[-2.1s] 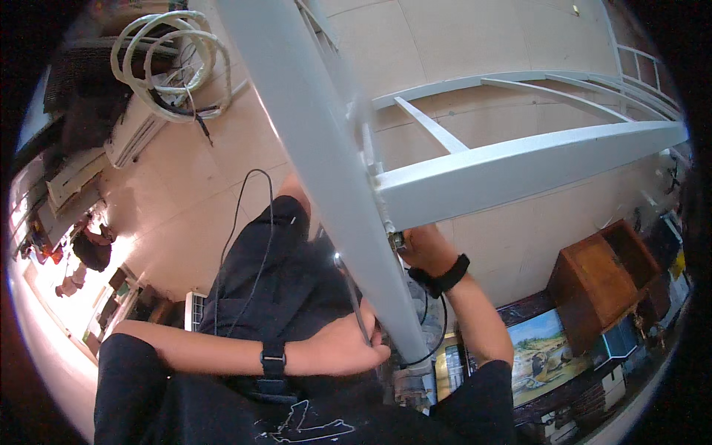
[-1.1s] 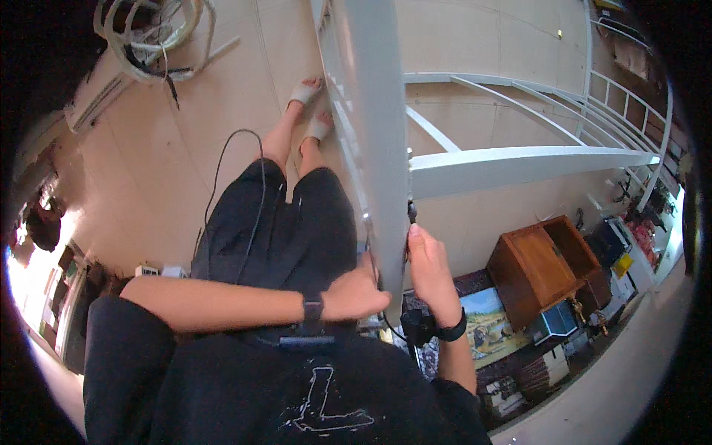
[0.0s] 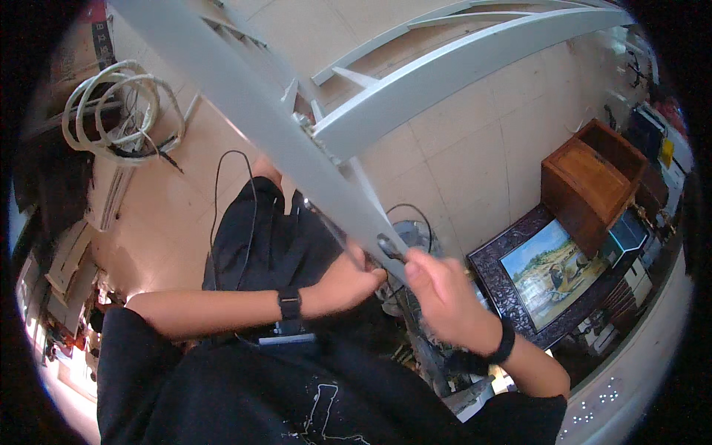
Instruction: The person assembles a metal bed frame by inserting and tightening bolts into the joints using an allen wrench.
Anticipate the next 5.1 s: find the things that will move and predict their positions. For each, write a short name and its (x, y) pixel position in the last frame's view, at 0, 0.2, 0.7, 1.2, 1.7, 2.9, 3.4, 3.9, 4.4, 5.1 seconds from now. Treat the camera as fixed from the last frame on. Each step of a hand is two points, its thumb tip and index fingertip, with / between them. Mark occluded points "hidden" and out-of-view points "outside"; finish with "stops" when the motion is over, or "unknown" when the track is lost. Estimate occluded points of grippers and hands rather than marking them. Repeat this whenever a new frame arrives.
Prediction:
long silver socket wrench: (333, 231) (331, 243) (330, 263) (326, 268) (333, 263) (330, 254) (218, 237) (167, 197) (223, 115) (242, 111)
small dark open-end wrench: (393, 250) (386, 189) (345, 185) (341, 192) (351, 188) (497, 231) (317, 285) (283, 287) (341, 247) (363, 235)
left hand: (384, 271)/(377, 241) (375, 279)/(366, 249) (374, 290)/(362, 272) (373, 293)/(361, 279) (376, 291)/(363, 274) (296, 285)/(305, 275) (188, 247)/(191, 236) (136, 205)/(139, 198) (164, 106)/(182, 100) (208, 98)/(223, 88)
right hand: (405, 262)/(412, 273) (390, 195)/(401, 190) (354, 177)/(332, 174) (337, 182)/(323, 175) (349, 188)/(344, 186) (489, 239)/(482, 238) (310, 294)/(325, 285) (283, 295)/(292, 286) (341, 262)/(344, 252) (362, 249)/(372, 234)

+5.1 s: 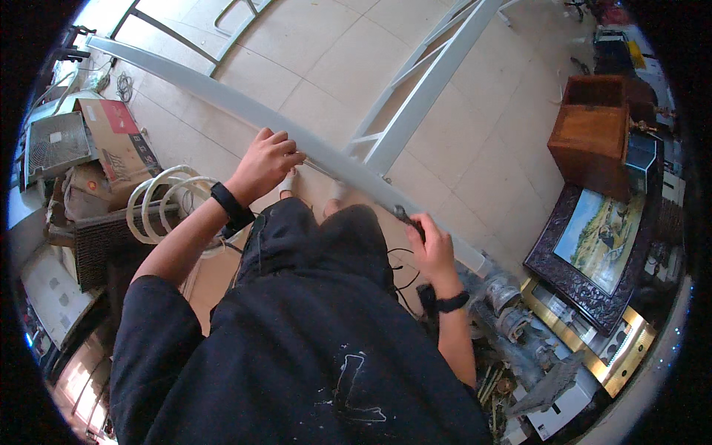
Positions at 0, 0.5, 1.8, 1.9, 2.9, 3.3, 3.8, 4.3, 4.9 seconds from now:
long silver socket wrench: (315, 168) (316, 170) (303, 173) (305, 172) (309, 172) (317, 171) hidden hidden (287, 200)
small dark open-end wrench: (407, 219) (372, 149) (366, 164) (367, 163) (365, 163) (364, 164) hidden hidden (373, 156)
left hand: (292, 164)/(300, 157) (298, 163)/(304, 144) (278, 180)/(281, 172) (280, 179)/(283, 172) (291, 176)/(295, 168) (302, 168)/(300, 162) (306, 168)/(310, 164) (315, 173)/(313, 159) (274, 209)/(260, 203)
right hand: (410, 227)/(413, 218) (389, 146)/(397, 144) (382, 167)/(385, 170) (382, 167)/(385, 170) (382, 164)/(384, 166) (382, 173)/(384, 174) (368, 160)/(370, 161) (330, 138)/(344, 142) (370, 159)/(363, 158)

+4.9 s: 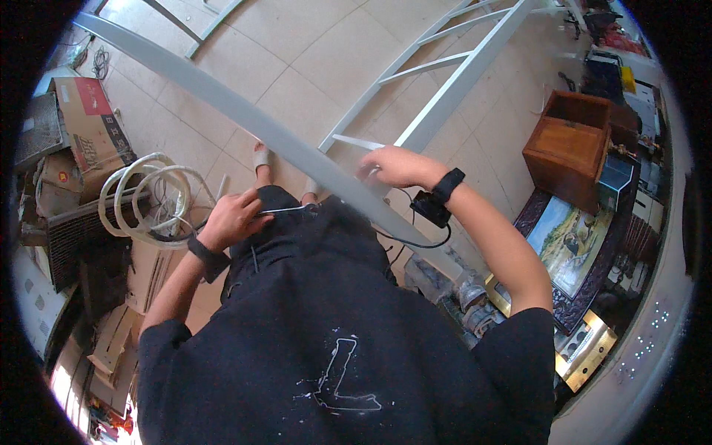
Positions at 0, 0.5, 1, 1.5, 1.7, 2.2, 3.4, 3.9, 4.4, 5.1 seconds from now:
long silver socket wrench: (283, 210) (258, 213) (285, 206) (297, 187) (290, 195) (256, 185) (302, 167) (297, 159) (302, 164) hidden
small dark open-end wrench: (373, 171) (356, 166) (379, 145) (430, 234) (423, 243) (403, 254) (373, 282) (370, 286) (366, 283) (376, 269)
left hand: (269, 220)/(253, 213) (249, 224)/(233, 226) (262, 217)/(255, 213) (279, 194)/(279, 189) (271, 185)/(282, 186) (237, 175)/(238, 173) (277, 148)/(292, 153) (281, 148)/(289, 151) (290, 158)/(289, 155) (287, 160)/(293, 159)
right hand: (370, 175)/(362, 172) (357, 177)/(362, 170) (371, 152)/(377, 156) (420, 227)/(416, 238) (415, 235)/(409, 247) (397, 248)/(389, 258) (372, 275)/(363, 281) (369, 280)/(362, 283) (363, 277)/(355, 280) (372, 263)/(370, 262)

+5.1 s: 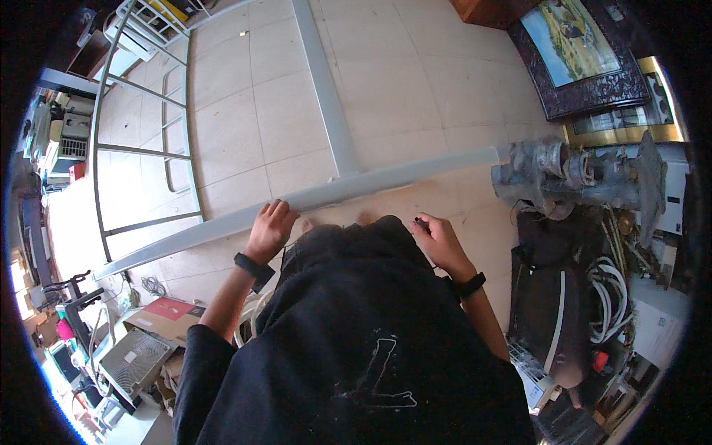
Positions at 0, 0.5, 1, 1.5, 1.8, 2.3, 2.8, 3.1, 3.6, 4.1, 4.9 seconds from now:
small dark open-end wrench: (422, 224) (407, 198) (369, 157) (353, 167) (343, 175) hidden hidden hidden (324, 155) (344, 173) (342, 172)
left hand: (291, 221)/(293, 217) (297, 222)/(294, 217) (301, 219)/(296, 217) (302, 221)/(295, 218) (302, 222)/(296, 218) (303, 220)/(297, 216) (307, 222)/(300, 218) (312, 220)/(306, 216) (310, 217)/(308, 209) (311, 219)/(318, 194) (325, 220)/(315, 196)
right hand: (410, 224)/(416, 224) (397, 194)/(402, 192) (368, 159)/(365, 156) (361, 165)/(356, 164) (355, 170)/(359, 172) (341, 172)/(344, 175) (302, 182)/(303, 184) (301, 184)/(300, 185) (330, 147)/(335, 143) (355, 167)/(354, 165) (334, 194)/(333, 192)

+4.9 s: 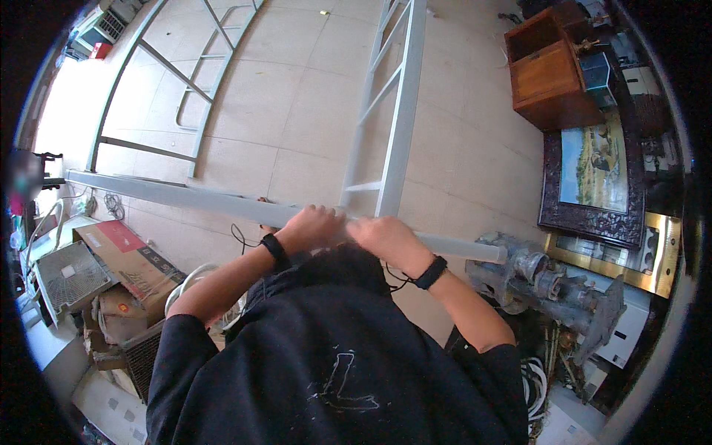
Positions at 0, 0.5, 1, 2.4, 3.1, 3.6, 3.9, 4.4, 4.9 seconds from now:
small dark open-end wrench: (382, 217) (382, 217) (377, 217) hidden hidden hidden hidden hidden (294, 168)
left hand: (335, 244)/(336, 217) (340, 244)/(341, 219) (338, 240)/(335, 219) (343, 237)/(338, 219) (346, 229)/(344, 214) stops
right hand: (365, 231)/(365, 230) (393, 215)/(389, 210) (390, 219)/(390, 215) (357, 212)/(360, 213) (347, 218)/(348, 209) (339, 221)/(343, 218) (333, 217)/(346, 215) (359, 223)/(373, 217) (294, 163)/(302, 166)

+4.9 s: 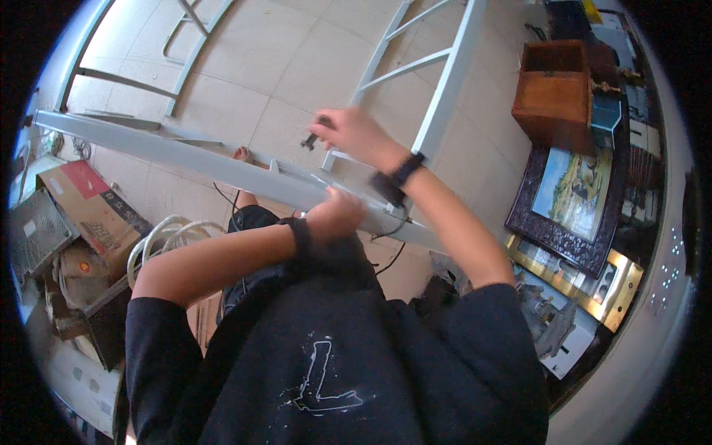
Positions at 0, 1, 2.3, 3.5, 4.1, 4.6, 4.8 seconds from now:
small dark open-end wrench: (314, 136) (406, 211) hidden (347, 167) (404, 215) (395, 216) (393, 218)
left hand: (353, 212)/(352, 196) (336, 203)/(337, 190) (337, 205)/(338, 193) (350, 209)/(348, 197) (332, 208)/(337, 191) (335, 207)/(334, 190) (339, 206)/(337, 191)
right hand: (316, 131)/(322, 136) (409, 216)/(403, 209) (359, 192)/(361, 192) (330, 154)/(337, 155) (416, 220)/(413, 214) (405, 229)/(401, 220) (401, 237)/(399, 227)

